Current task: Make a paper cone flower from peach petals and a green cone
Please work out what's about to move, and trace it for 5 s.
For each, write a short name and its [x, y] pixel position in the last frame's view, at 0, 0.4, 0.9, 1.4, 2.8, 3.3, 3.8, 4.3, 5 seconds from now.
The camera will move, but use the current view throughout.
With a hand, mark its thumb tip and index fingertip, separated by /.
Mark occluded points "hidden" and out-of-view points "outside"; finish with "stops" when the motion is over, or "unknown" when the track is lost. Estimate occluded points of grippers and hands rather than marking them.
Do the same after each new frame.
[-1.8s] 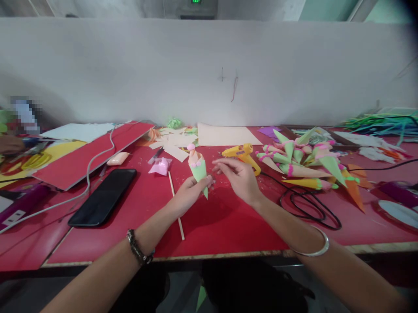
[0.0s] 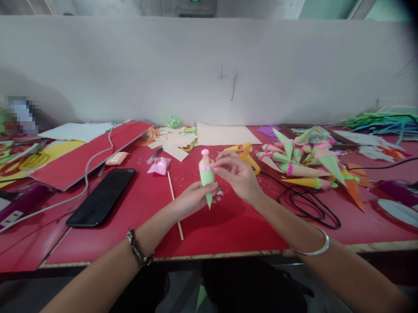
green paper cone with peach and pink top: [207, 177] [208, 177] [207, 177] [209, 177] [197, 170] [190, 167] [193, 168] [194, 168] [195, 171]
small lump of pink clay: [219, 193] [220, 193] [220, 195] [220, 194] [210, 179] [206, 175] [206, 174] [208, 179] [204, 190]
left hand: [220, 184]/[216, 192] [222, 186]/[217, 193] [222, 187]/[218, 194] [222, 188]/[221, 193] [210, 174]/[211, 179] [204, 169]/[205, 174] [206, 170]/[207, 175] [208, 171]/[205, 180] [208, 180]/[197, 191]
right hand: [215, 169]/[213, 167] [214, 169]/[213, 169] [214, 169]/[210, 158] [215, 168]/[212, 158] [215, 167]/[211, 165] [208, 177]/[203, 173] [211, 173]/[209, 178] [219, 163]/[214, 163] [215, 167]/[210, 164]

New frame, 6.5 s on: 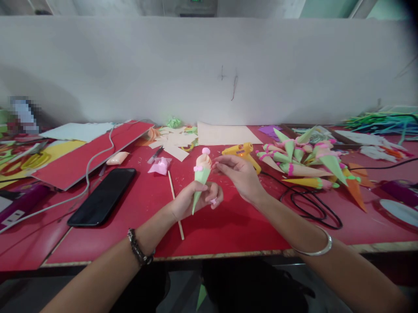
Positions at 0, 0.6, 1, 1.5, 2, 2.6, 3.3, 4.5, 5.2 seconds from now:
green paper cone with peach and pink top: [201, 177] [203, 178] [205, 178] [205, 178] [204, 179] [206, 181] [209, 181] [184, 167] [186, 167]
small lump of pink clay: [214, 201] [216, 202] [216, 202] [218, 201] [218, 201] [219, 205] [220, 201] [209, 171] [209, 173]
left hand: [210, 187]/[205, 201] [212, 187]/[208, 201] [214, 190]/[209, 200] [216, 187]/[212, 200] [216, 191]/[213, 199] [220, 194]/[215, 202] [219, 193]/[217, 200] [195, 169]/[209, 178] [198, 170]/[210, 177]
right hand: [218, 164]/[217, 161] [219, 163]/[218, 161] [223, 160]/[220, 160] [217, 168]/[216, 166] [213, 171]/[213, 167] [212, 176]/[208, 167] [211, 177]/[210, 169] [214, 170]/[213, 173] [219, 167]/[214, 162]

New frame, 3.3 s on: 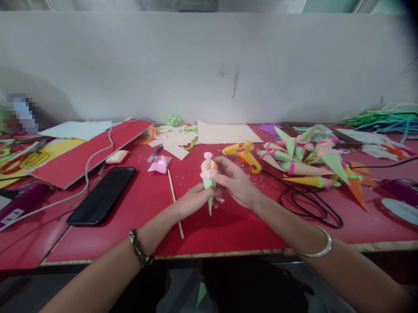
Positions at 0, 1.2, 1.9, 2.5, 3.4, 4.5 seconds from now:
green paper cone with peach and pink top: [209, 180] [183, 165] [186, 165] [195, 172] [199, 175] [205, 179]
small lump of pink clay: [220, 200] [209, 170] [209, 172] [219, 181] [223, 188] hidden
left hand: [219, 192]/[217, 198] [195, 168]/[209, 177] [198, 169]/[210, 176] [206, 179]/[217, 190] [208, 182]/[219, 195] [216, 191]/[227, 199]
right hand: [212, 176]/[210, 168] [214, 169]/[213, 172] [219, 165]/[214, 161] [222, 161]/[215, 160] [220, 161]/[216, 157] [212, 173]/[211, 173]

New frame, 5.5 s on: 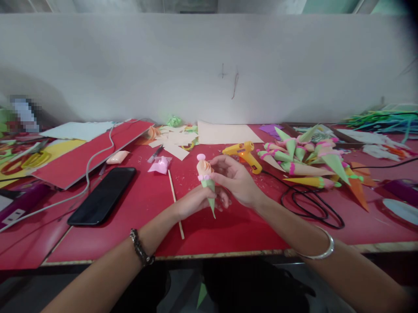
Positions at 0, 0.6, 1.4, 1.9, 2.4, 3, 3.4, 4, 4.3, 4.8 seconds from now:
green paper cone with peach and pink top: [207, 182] [197, 169] [190, 166] [189, 168] [194, 170] [198, 172] [199, 174] [201, 175] [204, 177] [207, 180]
small lump of pink clay: hidden [212, 178] [213, 171] [209, 171] [214, 179] [217, 184] [218, 186] [220, 188] [222, 192] hidden
left hand: [217, 198]/[227, 203] [208, 174]/[213, 179] [200, 169]/[210, 173] [196, 169]/[208, 177] [203, 173]/[214, 185] [207, 176]/[213, 190] [208, 177]/[213, 191] [209, 179]/[215, 192] [214, 182]/[218, 195] [217, 188]/[222, 198]
right hand: [210, 176]/[212, 167] [213, 168]/[213, 161] [215, 172]/[212, 172] [211, 174]/[208, 175] [222, 160]/[217, 160] [220, 162]/[221, 165] [220, 162]/[222, 165] [223, 159]/[220, 158] [221, 161]/[220, 158] [213, 173]/[210, 171]

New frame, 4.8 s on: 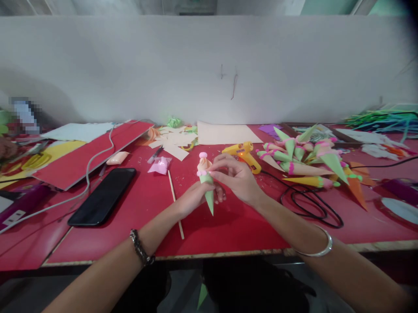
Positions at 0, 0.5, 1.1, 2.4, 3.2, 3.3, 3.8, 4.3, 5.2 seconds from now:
green paper cone with peach and pink top: [206, 180] [207, 180] [207, 181] [192, 167] [190, 166] [189, 166] [193, 168] [197, 170] [199, 172]
small lump of pink clay: hidden hidden hidden [211, 172] [211, 173] [208, 173] hidden hidden [217, 185]
left hand: [216, 188]/[222, 198] [217, 189]/[217, 196] [217, 190]/[217, 196] [205, 169]/[210, 174] [201, 168]/[211, 177] [201, 168]/[210, 176] [203, 170]/[209, 180] [208, 173]/[212, 185] [212, 175]/[215, 186]
right hand: [212, 173]/[210, 171] [212, 173]/[210, 164] [211, 174]/[209, 163] [215, 171]/[214, 171] [213, 173]/[211, 176] [214, 172]/[213, 174] [221, 161]/[211, 169] [217, 168]/[217, 173] [224, 158]/[215, 164]

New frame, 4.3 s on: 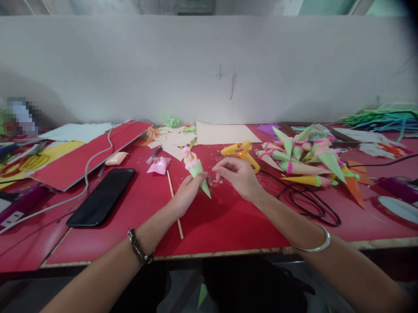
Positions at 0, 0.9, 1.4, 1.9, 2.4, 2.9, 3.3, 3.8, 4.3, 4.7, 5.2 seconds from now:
green paper cone with peach and pink top: [195, 170] [197, 172] [207, 179] [207, 180] [206, 179] [207, 180] [207, 179] [192, 168] [189, 167] [190, 167] [196, 167]
small lump of pink clay: hidden [216, 185] [222, 201] [220, 201] [219, 200] [220, 200] [220, 191] [205, 171] hidden hidden hidden
left hand: [207, 173]/[211, 185] [210, 175]/[213, 186] [215, 190]/[215, 201] [218, 190]/[215, 200] [216, 190]/[214, 198] [218, 191]/[215, 198] [218, 185]/[219, 191] [203, 171]/[208, 174] [201, 169]/[206, 174] [201, 169]/[204, 176] [205, 168]/[198, 184]
right hand: [215, 168]/[216, 173] [222, 157]/[214, 164] [220, 161]/[219, 164] [210, 174]/[208, 172] [212, 171]/[211, 164] [212, 170]/[211, 161] [211, 171]/[211, 160] [209, 175]/[203, 170] [215, 168]/[211, 173] [215, 166]/[208, 162] [212, 168]/[214, 166]

